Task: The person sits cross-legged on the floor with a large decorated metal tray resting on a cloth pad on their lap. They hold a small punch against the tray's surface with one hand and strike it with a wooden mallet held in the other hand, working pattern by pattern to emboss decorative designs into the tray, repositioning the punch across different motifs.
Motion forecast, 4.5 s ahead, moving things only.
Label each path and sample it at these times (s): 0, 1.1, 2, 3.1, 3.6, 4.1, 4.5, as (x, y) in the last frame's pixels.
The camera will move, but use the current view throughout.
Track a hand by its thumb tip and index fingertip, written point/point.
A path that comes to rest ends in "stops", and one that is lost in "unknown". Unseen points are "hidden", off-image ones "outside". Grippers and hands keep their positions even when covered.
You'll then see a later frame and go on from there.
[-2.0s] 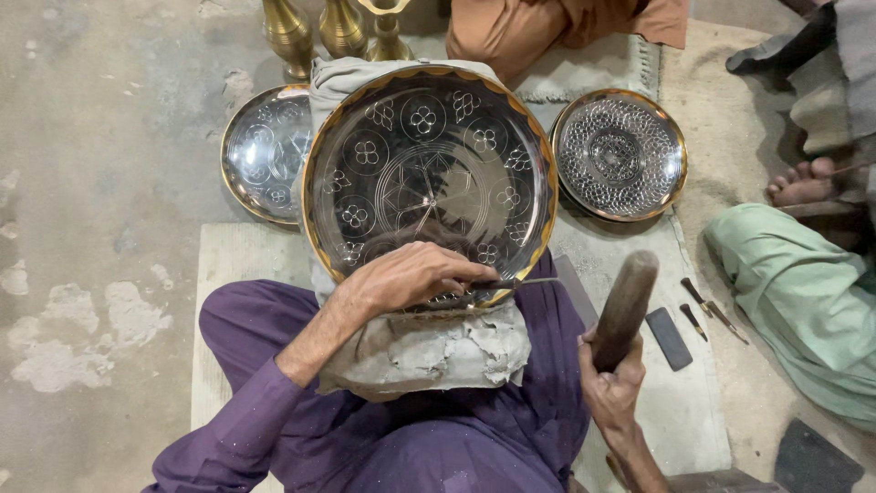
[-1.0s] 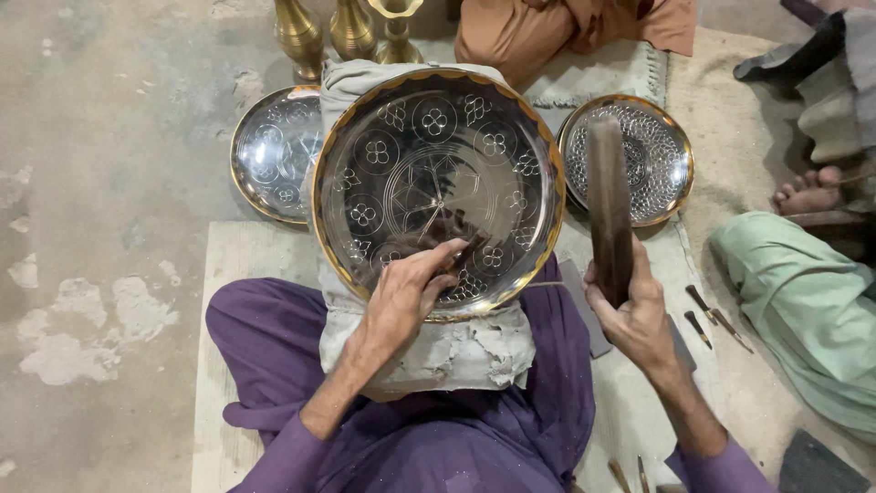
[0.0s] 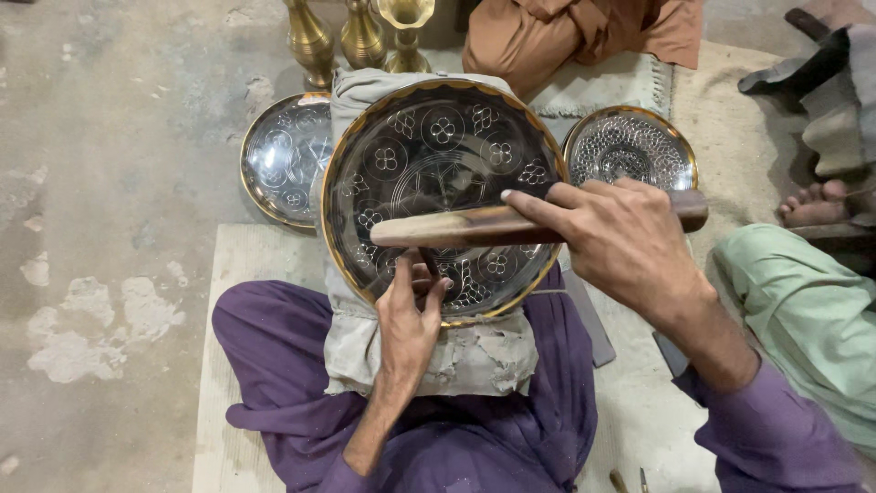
long wooden mallet stick: (539, 222) (546, 235) (559, 322) (589, 310) (563, 241) (518, 213) (494, 198)
small dark metal punch: (427, 262) (455, 256) (492, 296) (492, 278) (473, 265) (448, 257) (433, 257)
left hand: (443, 281)/(419, 247) (452, 285)/(452, 242) (464, 309)/(498, 285) (473, 294)/(501, 264) (449, 285)/(476, 247) (445, 280)/(444, 241) (443, 280)/(423, 244)
right hand: (565, 218)/(510, 190) (586, 249)/(565, 211) (587, 363)/(587, 331) (584, 345)/(616, 305) (594, 294)/(606, 240) (581, 247)/(547, 192) (553, 245)/(528, 178)

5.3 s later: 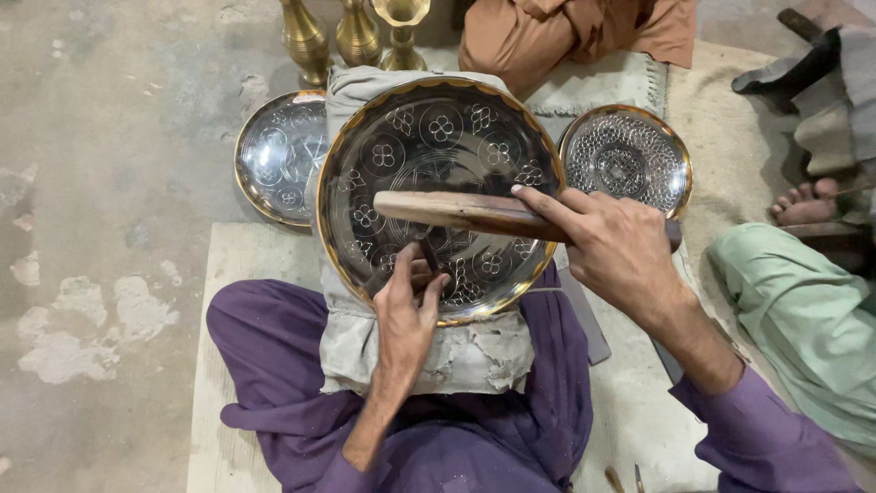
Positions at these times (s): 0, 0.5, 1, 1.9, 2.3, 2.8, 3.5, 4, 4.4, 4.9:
long wooden mallet stick: (523, 219) (491, 217) (472, 199) (542, 237) (540, 271) (550, 313) (566, 324) (581, 315) (593, 323) (611, 278)
small dark metal punch: (428, 256) (422, 260) (442, 252) (468, 261) (479, 272) (486, 287) (495, 292) (498, 277) (500, 286) (488, 267)
left hand: (439, 276)/(420, 241) (441, 278)/(413, 245) (445, 278)/(435, 240) (461, 284)/(472, 247) (457, 297)/(487, 254) (463, 302)/(493, 272) (464, 300)/(499, 278) (474, 292)/(504, 265) (468, 294)/(501, 271) (456, 284)/(491, 252)
right hand: (572, 232)/(523, 186) (543, 222)/(493, 188) (551, 242)/(512, 177) (595, 286)/(591, 240) (593, 317)/(580, 279) (577, 348)/(586, 316) (581, 356)/(588, 324) (596, 355)/(607, 323) (585, 340)/(609, 324) (591, 312)/(607, 290)

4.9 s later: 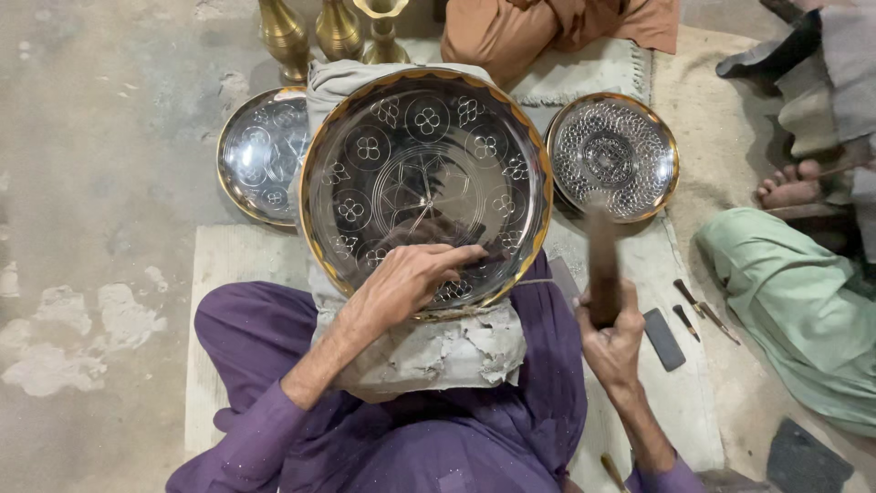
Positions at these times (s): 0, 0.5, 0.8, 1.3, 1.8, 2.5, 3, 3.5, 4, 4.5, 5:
long wooden mallet stick: (602, 267) (538, 189) (486, 169) (456, 188) (490, 207) (504, 174) (557, 202) (585, 226) (567, 257) (572, 273) (581, 262)
small dark metal punch: (479, 260) (444, 244) (426, 241) (416, 251) (417, 249) (451, 243) (462, 256) (474, 255) (462, 234) (484, 261) (480, 254)
left hand: (447, 279)/(481, 245) (441, 263)/(439, 228) (433, 267)/(417, 231) (434, 266)/(403, 238) (436, 268)/(406, 240) (444, 272)/(444, 231) (453, 279)/(466, 234) (447, 280)/(474, 240) (450, 263)/(460, 220) (458, 278)/(492, 250) (448, 271)/(481, 244)
right hand: (583, 302)/(598, 279) (594, 236)/(585, 184) (567, 203)/(535, 150) (543, 201)/(495, 157) (533, 202)/(482, 177) (565, 247)/(552, 187) (577, 278)/(578, 235) (569, 292)/(577, 267) (578, 322)/(592, 274) (572, 330)/(595, 301) (571, 316)/(588, 287)

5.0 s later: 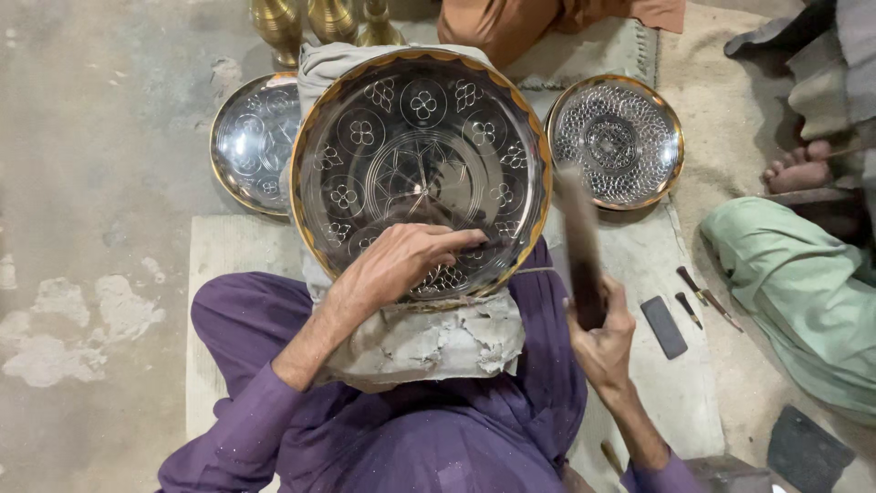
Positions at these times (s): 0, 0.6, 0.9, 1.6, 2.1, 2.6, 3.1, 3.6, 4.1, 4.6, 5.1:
long wooden mallet stick: (582, 249) (517, 136) (441, 138) (434, 172) (402, 155) (463, 159) (490, 178) (571, 170) (564, 245) (551, 241) (506, 186)
small dark metal punch: (479, 242) (437, 224) (419, 230) (411, 236) (413, 233) (427, 227) (435, 220) (448, 214) (482, 243) (476, 236) (445, 219)
left hand: (446, 259)/(480, 232) (437, 250)/(430, 209) (428, 253)/(408, 218) (432, 249)/(400, 225) (433, 251)/(404, 220) (434, 250)/(414, 213) (438, 250)/(428, 211) (443, 244)/(447, 198) (449, 259)/(486, 233) (444, 254)/(478, 225) (432, 245)/(437, 206)
right hand: (572, 304)/(589, 275) (566, 216)/(569, 161) (541, 207)/(512, 146) (527, 189)/(485, 140) (516, 201)/(473, 131) (562, 200)/(530, 136) (576, 201)/(537, 152) (584, 244)/(603, 202) (579, 296)/(596, 270) (572, 288)/(581, 265) (583, 242)/(572, 198)

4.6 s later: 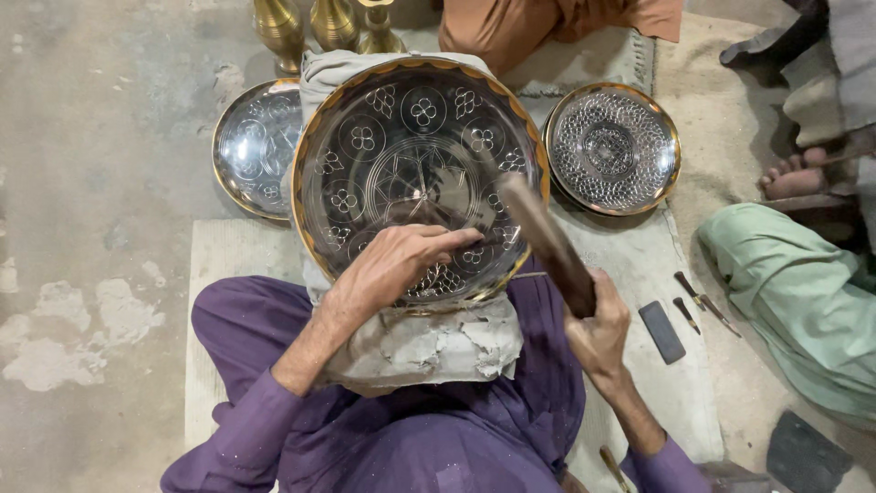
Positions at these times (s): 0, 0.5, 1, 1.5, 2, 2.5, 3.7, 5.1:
long wooden mallet stick: (550, 246) (505, 192) (464, 165) (403, 172) (462, 198) (380, 192) (512, 189) (622, 270)
small dark metal punch: (475, 241) (444, 225) (422, 227) (406, 237) (399, 243) (397, 246) (427, 226) (475, 252)
left hand: (444, 259)/(477, 231) (432, 250)/(437, 211) (424, 250)/(410, 213) (423, 253)/(397, 222) (424, 250)/(394, 235) (425, 252)/(401, 242) (435, 247)/(416, 212) (449, 266)/(479, 242)
right hand: (571, 293)/(580, 270) (582, 247)/(570, 203) (557, 224)/(518, 150) (513, 210)/(457, 139) (509, 201)/(454, 157) (491, 198)/(430, 144) (543, 191)/(489, 156) (562, 299)/(588, 283)

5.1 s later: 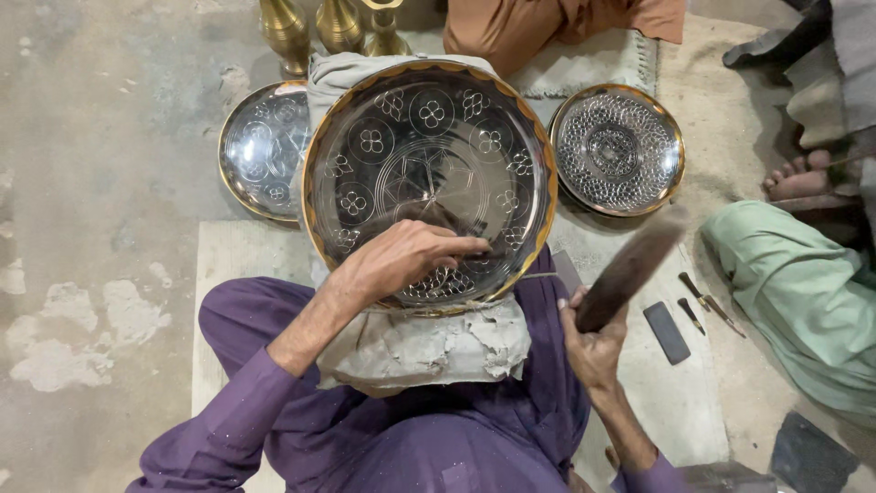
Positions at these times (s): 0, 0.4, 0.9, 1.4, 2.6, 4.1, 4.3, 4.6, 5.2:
long wooden mallet stick: (627, 271) (555, 286) (554, 283) (587, 300) (511, 158) (614, 257) (556, 251) (557, 237) (549, 277)
small dark metal punch: (480, 253) (487, 263) (484, 256) (486, 258) (441, 216) (469, 243) (455, 232) (456, 232) (468, 241)
left hand: (455, 267)/(485, 243) (459, 264)/(488, 252) (458, 260)/(492, 246) (456, 261)/(488, 244) (432, 243)/(431, 205) (449, 263)/(473, 229) (448, 257)/(462, 215) (446, 259)/(459, 214) (450, 265)/(476, 227)
right hand: (567, 300)/(592, 284) (568, 327)/(579, 302) (563, 335)/(576, 301) (555, 313)/(571, 300) (584, 203)/(569, 161) (568, 291)/(581, 273) (591, 294)/(589, 262) (581, 288)/(575, 252) (580, 327)/(580, 287)

